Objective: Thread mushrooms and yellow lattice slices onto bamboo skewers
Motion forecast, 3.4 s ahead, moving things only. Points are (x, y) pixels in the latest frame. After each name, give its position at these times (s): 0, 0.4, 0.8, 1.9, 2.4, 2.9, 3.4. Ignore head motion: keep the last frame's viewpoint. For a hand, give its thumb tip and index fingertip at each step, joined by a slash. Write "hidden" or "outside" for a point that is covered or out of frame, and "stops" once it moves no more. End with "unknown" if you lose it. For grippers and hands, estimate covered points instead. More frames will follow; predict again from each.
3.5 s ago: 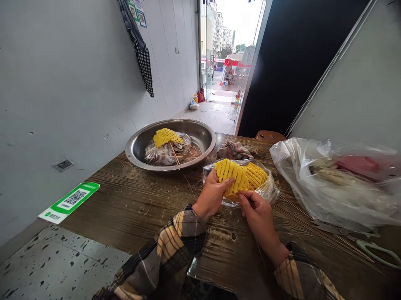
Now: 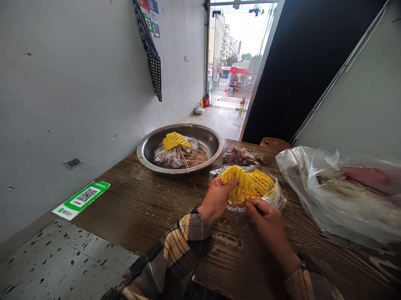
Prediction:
left hand: (242, 181)/(241, 175) (237, 175)/(237, 172) (235, 174)/(236, 171) (233, 173)/(231, 169) (234, 174)/(233, 173) (235, 175)/(235, 175) (229, 171)/(228, 170)

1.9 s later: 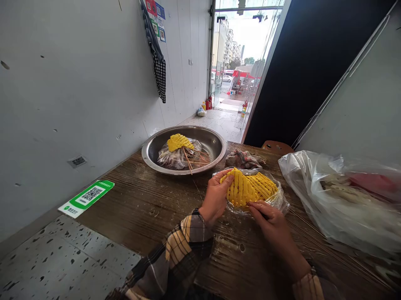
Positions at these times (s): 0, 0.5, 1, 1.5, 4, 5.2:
yellow lattice slice: (239, 187) (240, 188) (240, 189) (235, 186) (180, 143) (178, 138)
bamboo skewer: hidden hidden hidden (248, 207) (189, 151) (187, 158)
right hand: (249, 208)/(245, 205) (250, 206)/(246, 206) (249, 205)/(245, 208) (248, 209)/(244, 203) (194, 154)/(195, 155) (295, 222)/(293, 224)

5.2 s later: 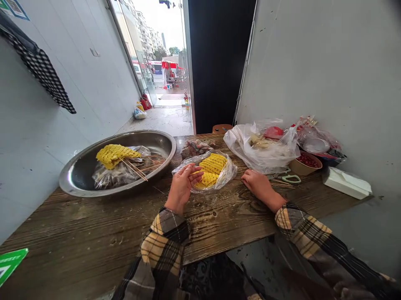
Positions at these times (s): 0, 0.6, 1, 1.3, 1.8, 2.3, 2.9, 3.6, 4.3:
yellow lattice slice: (206, 178) (206, 178) (206, 178) (206, 178) (205, 179) (210, 178) (203, 172) (210, 170) (210, 170)
bamboo skewer: hidden (243, 181) (236, 159) (219, 159) (218, 166) (221, 165) (220, 167) (237, 198) (232, 196)
left hand: (193, 166)/(195, 166) (191, 169)/(193, 168) (197, 177)/(196, 178) (197, 178)/(193, 180) (199, 179)/(195, 182) (204, 177)/(202, 171) (197, 172)/(192, 159) (204, 175)/(200, 159) (214, 175)/(214, 171)
right hand: (243, 180)/(244, 182) (247, 181)/(246, 182) (239, 162)/(236, 163) (219, 159)/(218, 163) (219, 165)/(218, 168) (220, 164)/(219, 166) (219, 164)/(215, 167) (215, 169)/(215, 174) (216, 167)/(218, 167)

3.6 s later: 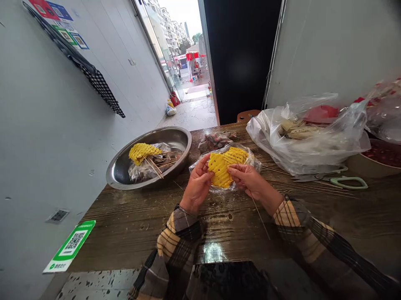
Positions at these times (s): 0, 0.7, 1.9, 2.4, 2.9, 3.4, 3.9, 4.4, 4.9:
yellow lattice slice: (220, 170) (221, 170) (202, 172) (201, 172) (201, 171) (203, 170) (206, 170) (206, 169) (209, 168)
bamboo skewer: (254, 204) (248, 201) (219, 179) (218, 179) (218, 180) (219, 180) stops
left hand: (216, 174)/(211, 156) (226, 175)/(228, 168) (208, 169)/(206, 163) (207, 169)/(205, 163) (208, 170)/(205, 163) (212, 176)/(208, 163) (216, 179)/(211, 163) (215, 178)/(210, 163) (219, 178)/(213, 162)
right hand: (227, 168)/(229, 172) (229, 166)/(233, 164) (220, 186)/(214, 181) (220, 186)/(213, 181) (220, 187)/(213, 182) (221, 186)/(214, 182) (222, 186)/(217, 182) (222, 184)/(218, 184) (221, 183)/(219, 185)

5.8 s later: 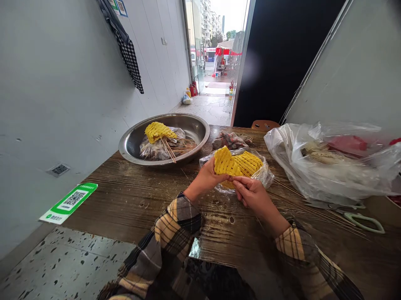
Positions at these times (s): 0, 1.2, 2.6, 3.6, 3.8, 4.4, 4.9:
left hand: (234, 177)/(227, 160) (232, 173)/(225, 160) (236, 176)/(229, 164) (231, 170)/(227, 162) (226, 166)/(222, 158) (229, 167)/(225, 159) (229, 168)/(224, 159)

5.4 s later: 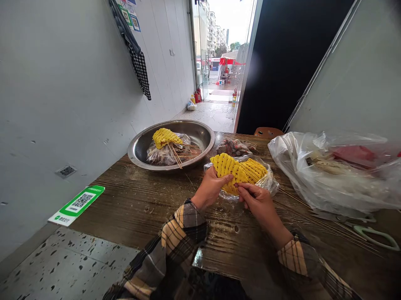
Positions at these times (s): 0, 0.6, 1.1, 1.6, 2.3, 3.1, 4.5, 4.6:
left hand: (237, 176)/(232, 168) (236, 175)/(231, 167) (238, 178)/(234, 169) (232, 171)/(230, 166) (231, 169)/(228, 164) (234, 172)/(230, 165) (227, 167)/(226, 162) (227, 167)/(226, 161)

